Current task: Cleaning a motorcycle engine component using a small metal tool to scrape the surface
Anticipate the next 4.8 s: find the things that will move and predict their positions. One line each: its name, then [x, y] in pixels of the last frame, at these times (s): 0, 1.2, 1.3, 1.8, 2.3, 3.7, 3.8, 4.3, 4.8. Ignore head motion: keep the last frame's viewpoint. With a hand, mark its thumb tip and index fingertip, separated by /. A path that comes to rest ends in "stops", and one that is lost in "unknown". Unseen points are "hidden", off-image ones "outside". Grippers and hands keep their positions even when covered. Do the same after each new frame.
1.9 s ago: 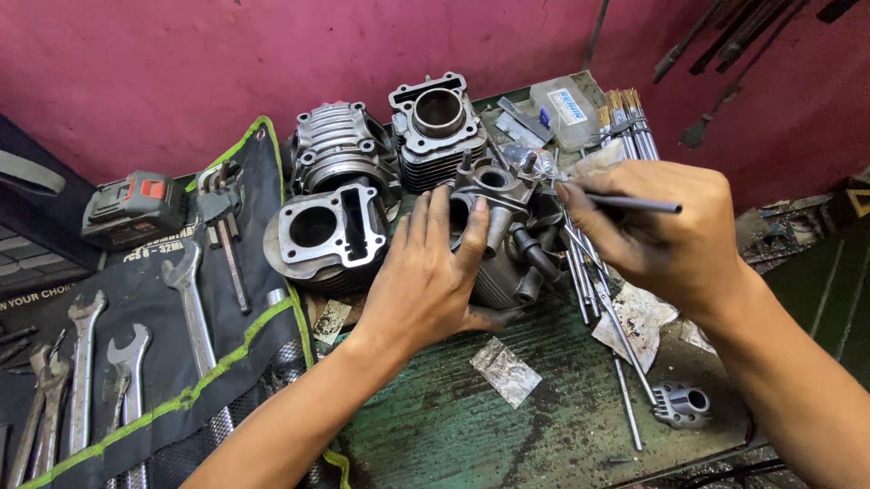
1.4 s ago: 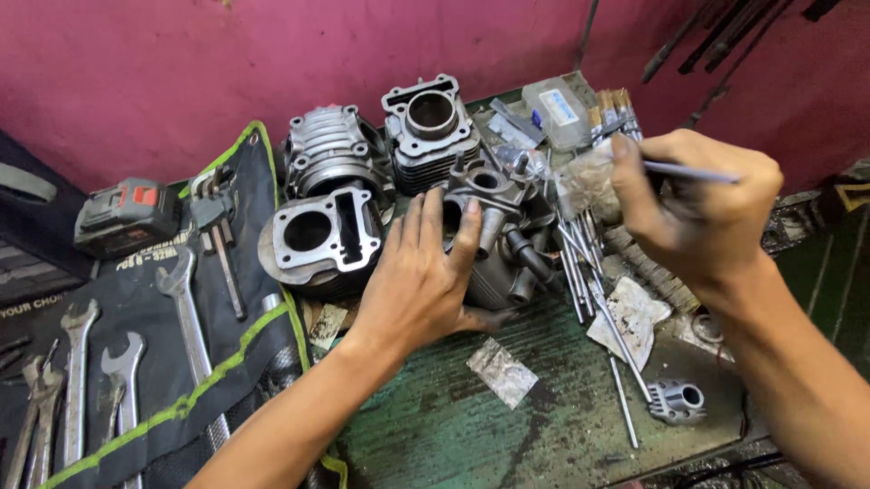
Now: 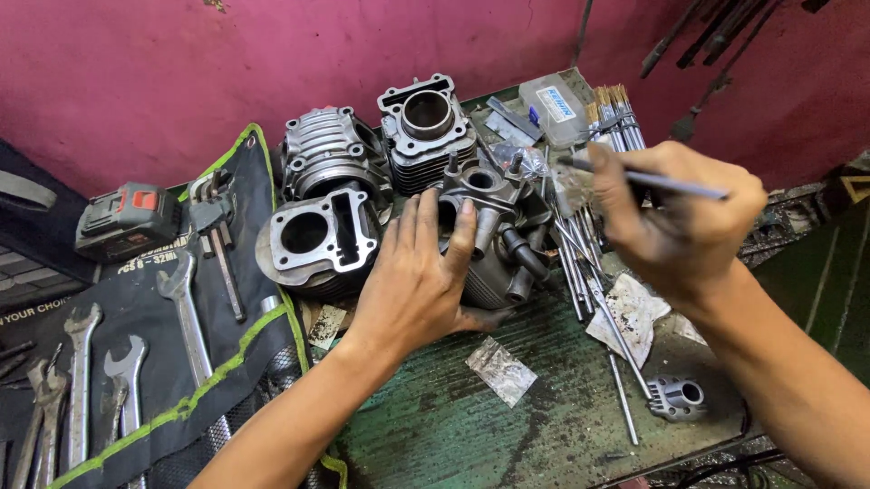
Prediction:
grey metal cylinder head with pipe: [487, 242] [487, 240] [486, 242] [487, 240] [486, 240] [483, 239] [477, 235] [469, 224] [465, 222]
thin silver-handled brush tool: [642, 178] [614, 187] [649, 172] [592, 195] [646, 171] [649, 201] [621, 198] [622, 170] [629, 168]
left hand: [494, 336]/[471, 207] [504, 334]/[472, 204] [502, 333]/[475, 207] [500, 331]/[472, 207] [507, 323]/[473, 203] [486, 330]/[445, 194] [483, 322]/[443, 183] [460, 289]/[425, 161] [455, 282]/[416, 162]
right hand: [594, 148]/[613, 172] [596, 172]/[584, 155] [599, 157]/[596, 153] [555, 196]/[552, 187] [611, 149]/[600, 147] [600, 183]/[595, 178] [578, 196]/[572, 189] [581, 171]/[575, 182] [586, 170]/[574, 183]

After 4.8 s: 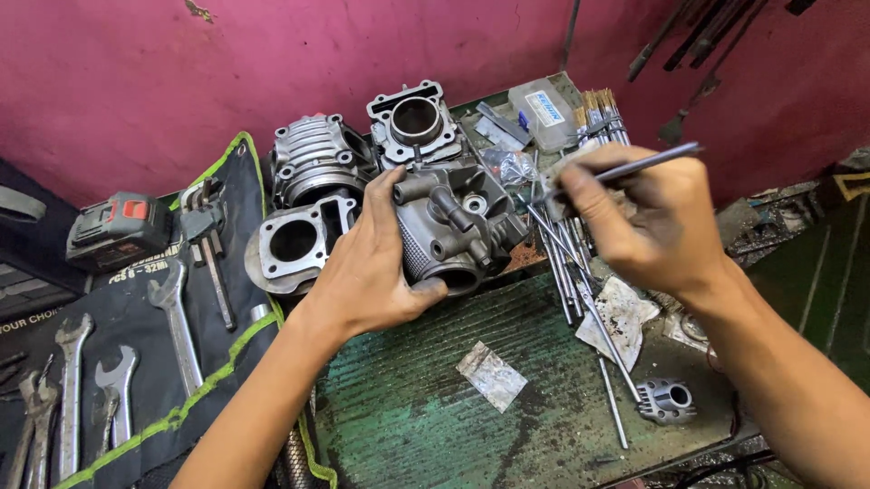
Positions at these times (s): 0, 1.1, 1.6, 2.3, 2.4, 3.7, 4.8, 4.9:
thin silver-handled brush tool: [609, 174] [567, 224] [569, 204] [585, 200] [567, 202] [595, 209] [566, 241] [582, 241]
right hand: [566, 176]/[556, 189] [536, 231]/[527, 241] [527, 210]/[542, 210] [544, 201]/[547, 202] [531, 210]/[532, 208] [550, 209]/[550, 206] [522, 245]/[508, 228] [533, 237]/[529, 245]

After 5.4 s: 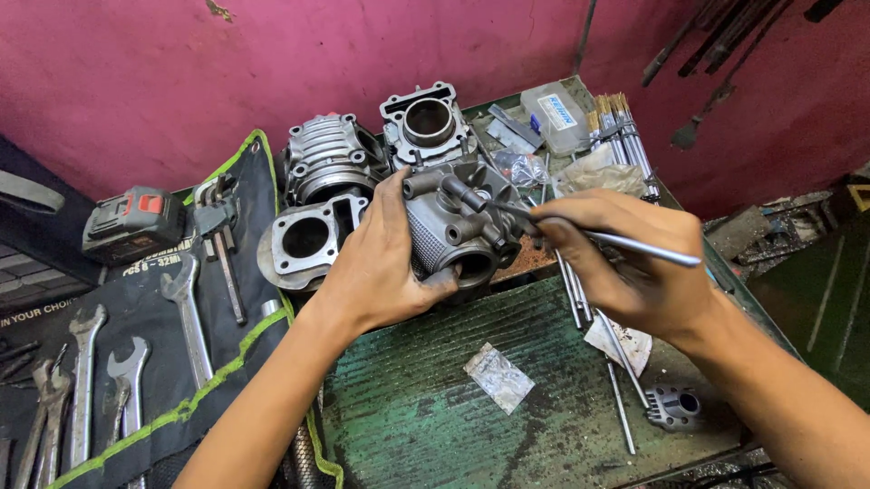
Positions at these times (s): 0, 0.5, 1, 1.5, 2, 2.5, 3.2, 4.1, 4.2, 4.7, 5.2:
grey metal cylinder head with pipe: [458, 223] [468, 226] [470, 229] [471, 230] [470, 230] [475, 231] [482, 235] [486, 243] [487, 244] [489, 242] [495, 244]
thin silver-handled brush tool: [594, 234] [581, 217] [584, 211] [630, 209] [608, 224] [639, 215] [647, 212] [647, 167] [626, 175] [634, 166] [628, 157]
left hand: [463, 279]/[408, 169] [475, 289]/[420, 165] [477, 299]/[424, 168] [476, 298]/[424, 168] [478, 300]/[426, 169] [477, 307]/[431, 172] [493, 318]/[450, 183] [492, 328]/[457, 189] [491, 329]/[459, 190] [495, 329]/[462, 189] [501, 332]/[467, 192]
right hand: [550, 230]/[539, 216] [542, 218]/[533, 197] [542, 216]/[532, 202] [586, 210]/[572, 201] [558, 227]/[550, 215] [586, 217]/[575, 206] [592, 218]/[579, 215] [592, 182]/[577, 198] [581, 185]/[566, 197] [583, 185]/[571, 202] [590, 171]/[587, 184]

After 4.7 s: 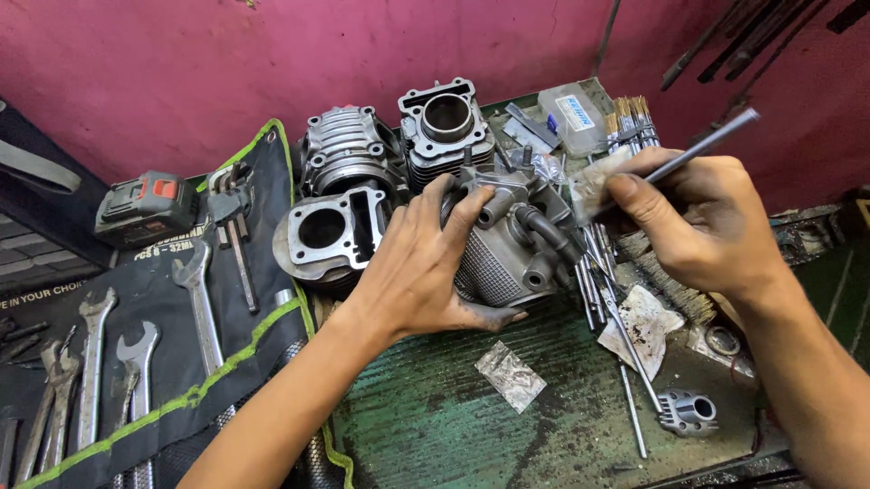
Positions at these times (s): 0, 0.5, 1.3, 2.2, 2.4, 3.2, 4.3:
thin silver-handled brush tool: [666, 167] [658, 158] [653, 150] [696, 157] [691, 165] [721, 192] [746, 228]
left hand: [513, 327]/[486, 184] [519, 330]/[492, 187] [520, 330]/[489, 188] [516, 329]/[490, 189] [516, 326]/[487, 183] [505, 329]/[475, 183] [486, 340]/[473, 184]
right hand: [612, 184]/[599, 201] [618, 171]/[613, 183] [614, 165]/[610, 188] [645, 156]/[630, 182] [632, 171]/[622, 193] [658, 193]/[640, 186] [647, 239]/[631, 240]

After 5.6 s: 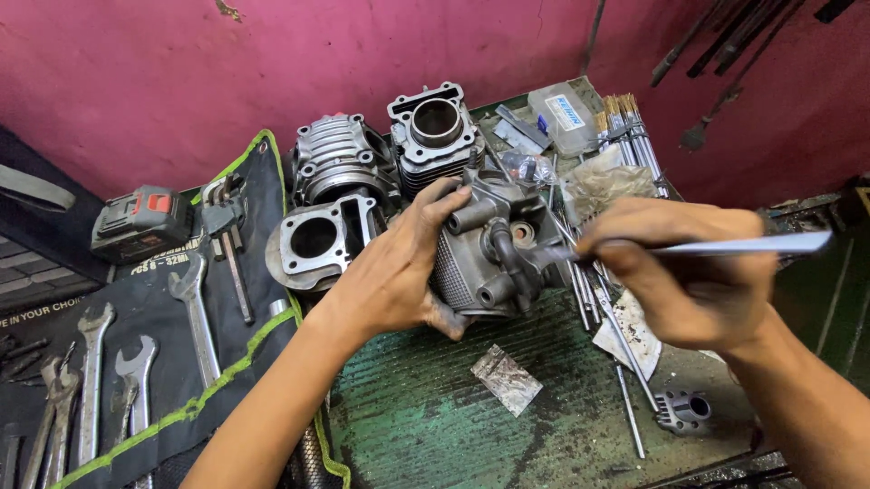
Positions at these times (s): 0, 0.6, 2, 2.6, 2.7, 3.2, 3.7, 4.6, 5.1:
thin silver-handled brush tool: [677, 250] [655, 226] [645, 284] [672, 277] [649, 271] [660, 282] [635, 256] [673, 239] [630, 206]
left hand: [466, 349]/[462, 192] [466, 357]/[470, 202] [451, 340]/[449, 190] [456, 336]/[447, 186] [450, 335]/[448, 185] [455, 336]/[446, 186] [460, 338]/[448, 187] [457, 344]/[457, 196] [453, 350]/[463, 205]
right hand: [606, 252]/[586, 242] [602, 224]/[584, 224] [593, 273]/[573, 260] [609, 263]/[596, 252] [585, 264]/[569, 252] [595, 273]/[591, 271] [589, 249]/[572, 229] [613, 233]/[591, 244] [592, 204]/[574, 207]

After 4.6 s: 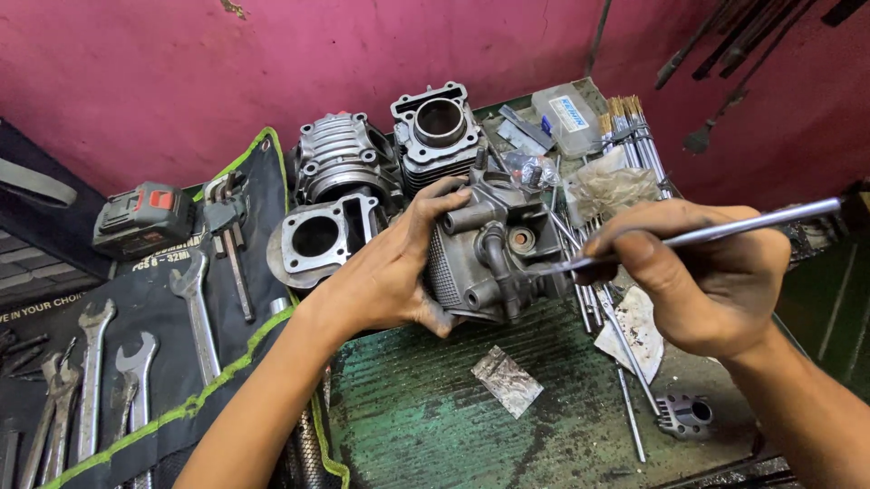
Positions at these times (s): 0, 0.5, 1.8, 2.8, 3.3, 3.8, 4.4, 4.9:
thin silver-handled brush tool: [680, 240] [636, 207] [635, 211] [618, 221] [625, 261] [650, 286] [645, 288] [642, 277]
right hand: [619, 234]/[595, 245] [597, 204]/[579, 208] [592, 215]/[572, 221] [583, 231]/[562, 243] [574, 255]/[572, 264] [588, 273]/[586, 279] [580, 271]/[567, 265] [586, 263]/[577, 254]

